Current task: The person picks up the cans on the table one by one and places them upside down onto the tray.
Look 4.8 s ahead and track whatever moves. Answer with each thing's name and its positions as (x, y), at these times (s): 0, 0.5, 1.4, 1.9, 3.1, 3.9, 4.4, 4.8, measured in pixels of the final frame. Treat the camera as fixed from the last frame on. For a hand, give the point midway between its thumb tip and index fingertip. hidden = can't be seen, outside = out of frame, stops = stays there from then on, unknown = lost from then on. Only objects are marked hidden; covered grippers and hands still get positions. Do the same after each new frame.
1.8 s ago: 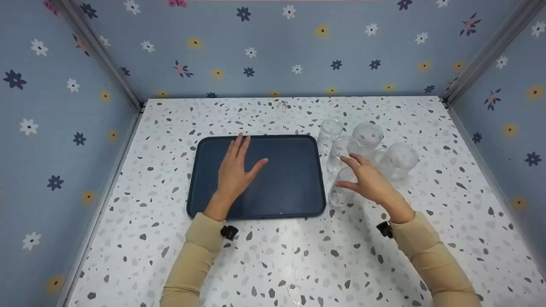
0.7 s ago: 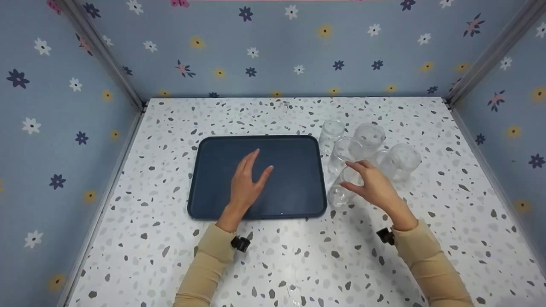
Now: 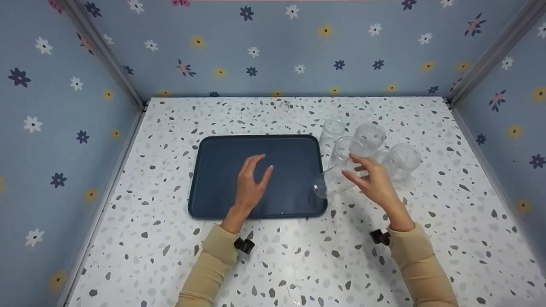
slim clear plastic can: (334, 181) (322, 176) (304, 175) (302, 173) (288, 168) (262, 162) (250, 157) (237, 151)
left hand: (264, 158) (268, 161) (277, 165) (277, 166) (268, 160) (250, 151) (240, 144) (228, 137)
right hand: (339, 160) (333, 159) (321, 161) (320, 160) (312, 152) (325, 142) (332, 141) (334, 140)

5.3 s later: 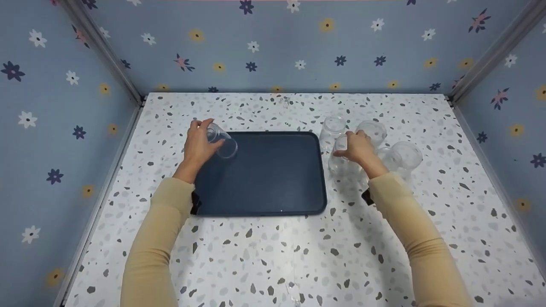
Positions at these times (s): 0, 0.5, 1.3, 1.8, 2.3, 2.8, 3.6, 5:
slim clear plastic can: (221, 142) (212, 140) (210, 139) stops
wide clear plastic can: (342, 153) (342, 153) (342, 153) (342, 153) (342, 153) (342, 154) (336, 153) (303, 149)
left hand: (213, 126) (206, 123) (207, 121) (207, 120) (209, 117) (210, 111) (225, 112) (262, 133)
right hand: (334, 141) (334, 142) (334, 141) (334, 141) (335, 140) (335, 140) (331, 137) (314, 136)

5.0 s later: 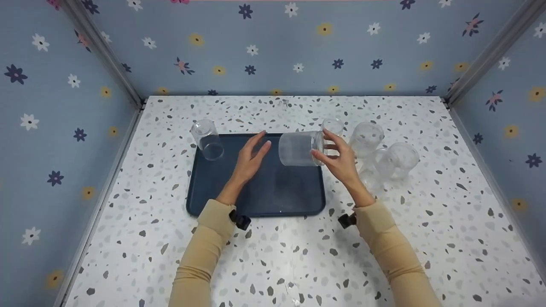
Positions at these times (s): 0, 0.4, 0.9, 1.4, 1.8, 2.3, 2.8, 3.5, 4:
wide clear plastic can: (302, 149) (295, 153) (293, 154) (292, 155) (289, 154) (276, 152) (268, 148) (263, 146) (258, 145)
left hand: (261, 134) (266, 139) (270, 141) (271, 144) (267, 143) (261, 140) (257, 134) (255, 132) (253, 131)
right hand: (312, 137) (308, 142) (307, 145) (306, 146) (308, 145) (320, 144) (335, 143) (361, 142) (373, 145)

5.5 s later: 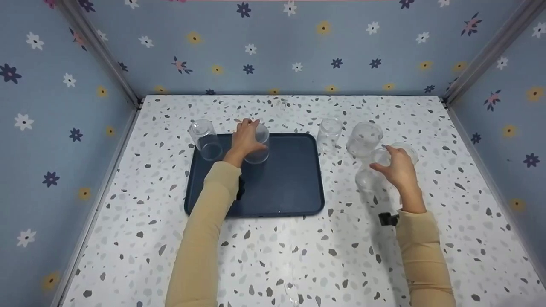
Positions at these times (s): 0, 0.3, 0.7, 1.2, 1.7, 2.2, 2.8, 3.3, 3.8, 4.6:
tall clear plastic can: (371, 171) (371, 171) (369, 171) (358, 168) (348, 158) (337, 153) (326, 155) (318, 154) (315, 154) (311, 154)
left hand: (258, 129) (257, 130) (258, 128) (260, 120) (268, 117) (278, 124) (289, 135) (293, 139) (294, 142) (296, 143)

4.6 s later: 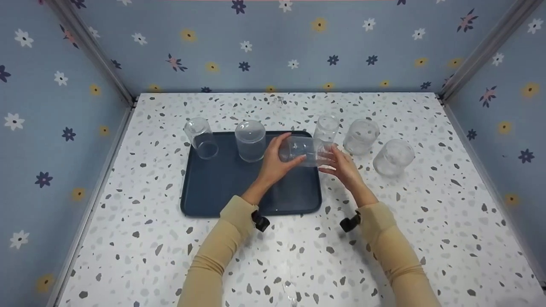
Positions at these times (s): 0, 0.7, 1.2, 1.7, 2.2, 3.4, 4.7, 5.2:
tall clear plastic can: (308, 152) (305, 149) (300, 145) (297, 143) (297, 140) stops
slim clear plastic can: (325, 133) (325, 133) (325, 133) (325, 133) (325, 133) (324, 131) (325, 113) (324, 103)
left hand: (292, 141) (294, 137) (293, 133) (298, 129) (299, 126) (303, 122) (304, 116) (298, 108)
right hand: (322, 143) (319, 130) (318, 122) (315, 115) (315, 114) (315, 114) (324, 97) (328, 90)

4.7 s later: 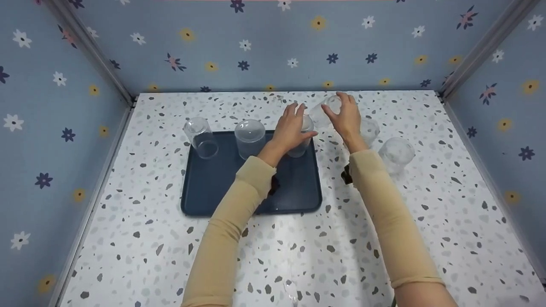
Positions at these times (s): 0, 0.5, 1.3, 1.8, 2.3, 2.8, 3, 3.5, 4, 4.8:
slim clear plastic can: (325, 112) (323, 102) (315, 117) (311, 126) (307, 136) (305, 141) (303, 142) (290, 147) (272, 156) (247, 167)
left hand: (304, 115) (297, 107) (290, 108) (288, 116) (284, 125) (284, 130) (283, 131) (271, 137) (260, 144) (238, 155)
right hand: (323, 95) (328, 89) (328, 104) (324, 113) (322, 122) (318, 125) (315, 126) (313, 134) (324, 138) (362, 132)

